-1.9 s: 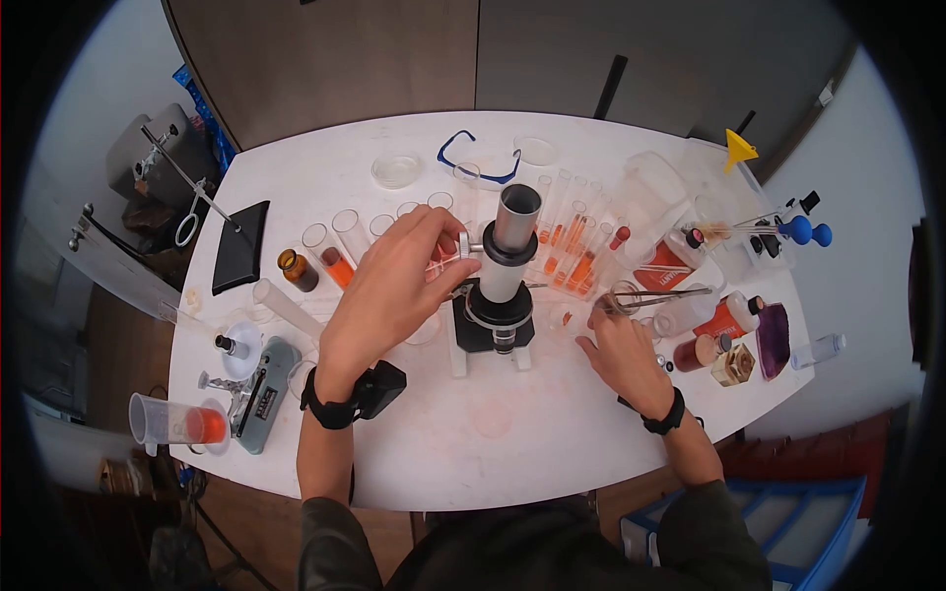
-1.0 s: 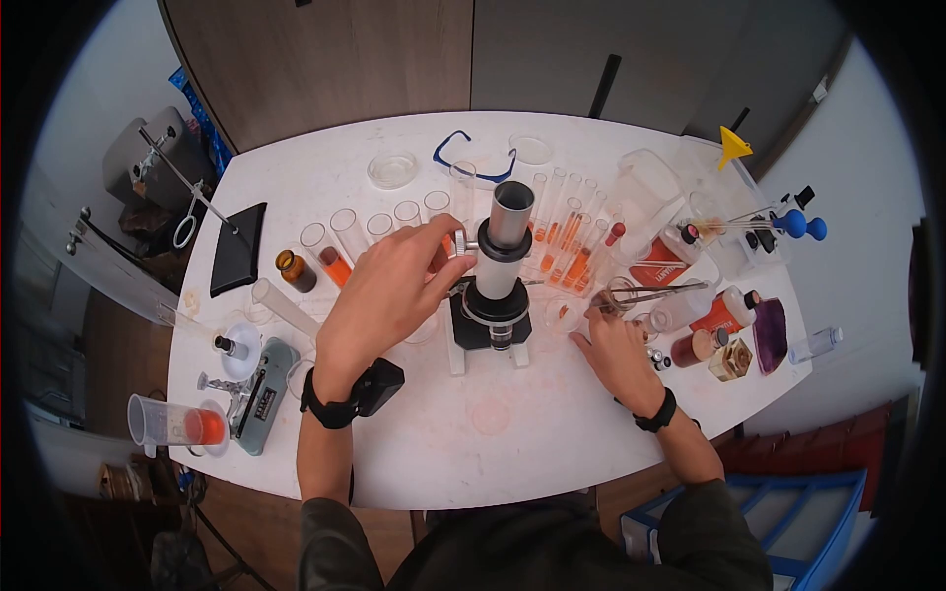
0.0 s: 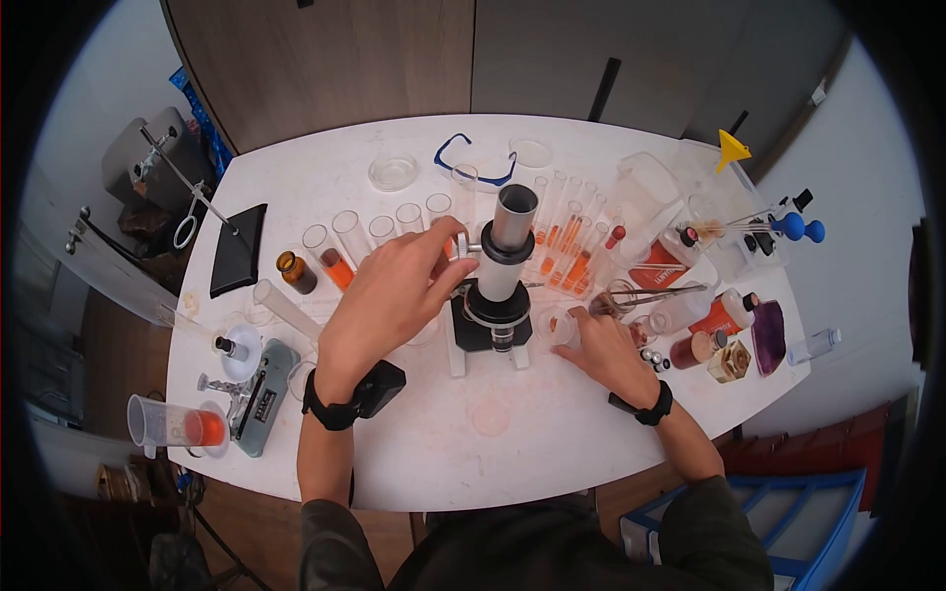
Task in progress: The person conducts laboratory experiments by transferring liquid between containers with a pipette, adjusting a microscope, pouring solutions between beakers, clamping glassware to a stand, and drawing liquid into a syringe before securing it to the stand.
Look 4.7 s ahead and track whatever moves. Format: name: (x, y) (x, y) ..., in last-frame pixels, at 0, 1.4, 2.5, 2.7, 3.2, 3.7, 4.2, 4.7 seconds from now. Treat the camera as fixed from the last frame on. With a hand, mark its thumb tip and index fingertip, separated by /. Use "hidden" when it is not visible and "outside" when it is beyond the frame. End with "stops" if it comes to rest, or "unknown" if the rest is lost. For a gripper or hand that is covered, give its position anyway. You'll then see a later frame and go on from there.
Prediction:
small clear petri dish: (554, 328) (549, 338) stops
right hand: (559, 351)/(577, 319) (585, 330)/(565, 317) (571, 357)/(587, 347) (571, 357)/(587, 347) (569, 361)/(582, 350) (584, 334)/(574, 314) (587, 341)/(576, 327) (578, 345)/(579, 328)

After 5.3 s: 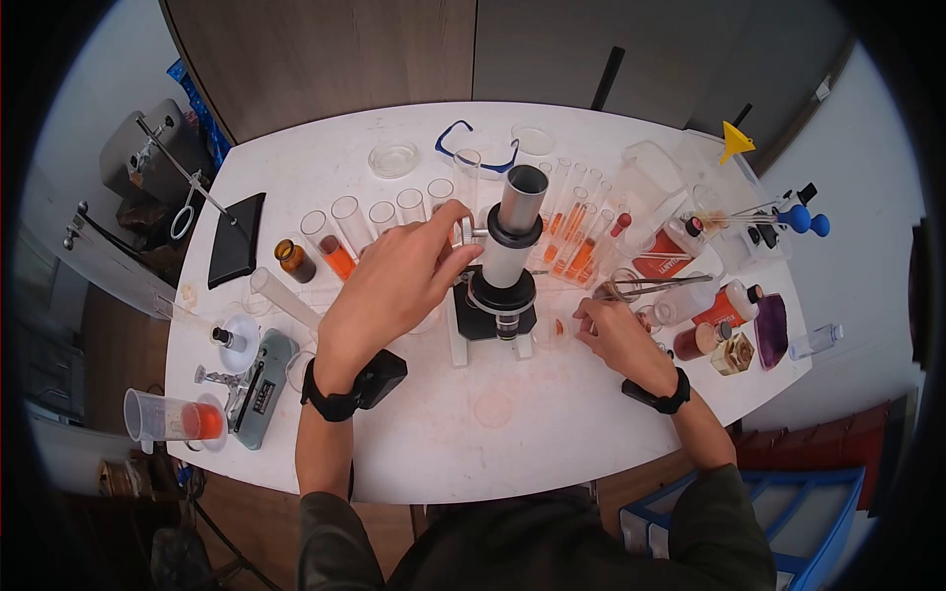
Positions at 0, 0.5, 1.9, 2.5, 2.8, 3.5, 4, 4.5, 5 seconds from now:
microscope with white tube and black stage: (501, 276) (500, 276) (500, 277) (500, 277) (499, 277) (502, 299) stops
left hand: (470, 247)/(455, 224) (468, 250)/(453, 225) (473, 243)/(456, 228) (474, 242)/(451, 232) (475, 242)/(451, 231) (473, 273)/(460, 243) (473, 277)/(458, 246) (469, 276)/(463, 244) (469, 275)/(464, 240)
right hand: (580, 334)/(582, 319) (583, 336)/(584, 319) (535, 310)/(535, 287) (531, 308)/(532, 288) (531, 305)/(531, 283) (546, 298)/(550, 287) (557, 303)/(564, 299) (559, 310)/(566, 306) (535, 331)/(545, 320)

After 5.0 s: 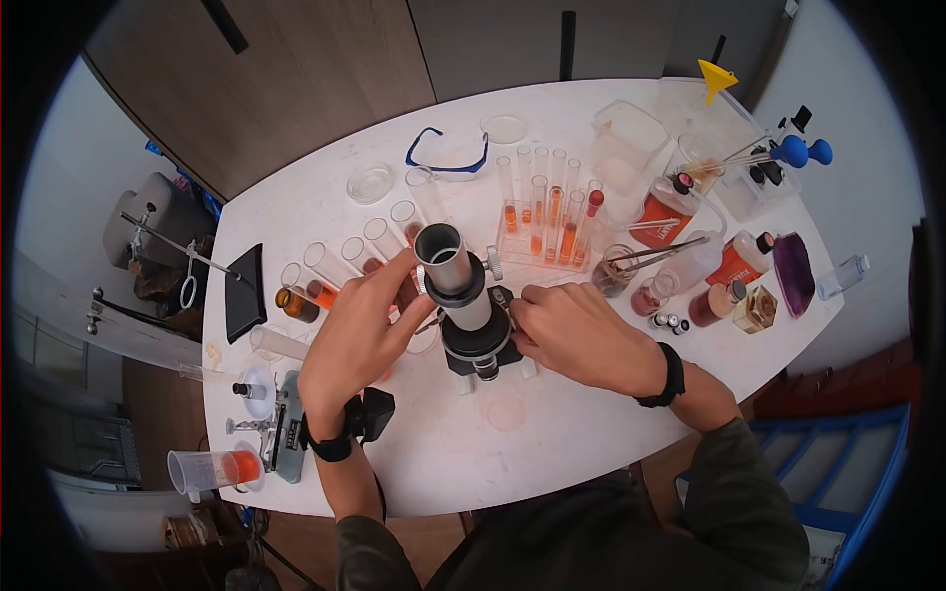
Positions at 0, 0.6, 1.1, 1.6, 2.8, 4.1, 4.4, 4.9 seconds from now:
left hand: (432, 298)/(424, 263) (430, 307)/(419, 274) (404, 344)/(402, 342) (408, 344)/(405, 343) (418, 345)/(401, 339) (445, 352)/(426, 344) (419, 313)/(410, 286) (477, 324)/(456, 254)
right hand: (522, 334)/(531, 321) (519, 332)/(534, 315) (528, 346)/(543, 329) (529, 357)/(541, 339) (525, 360)/(540, 338) unknown

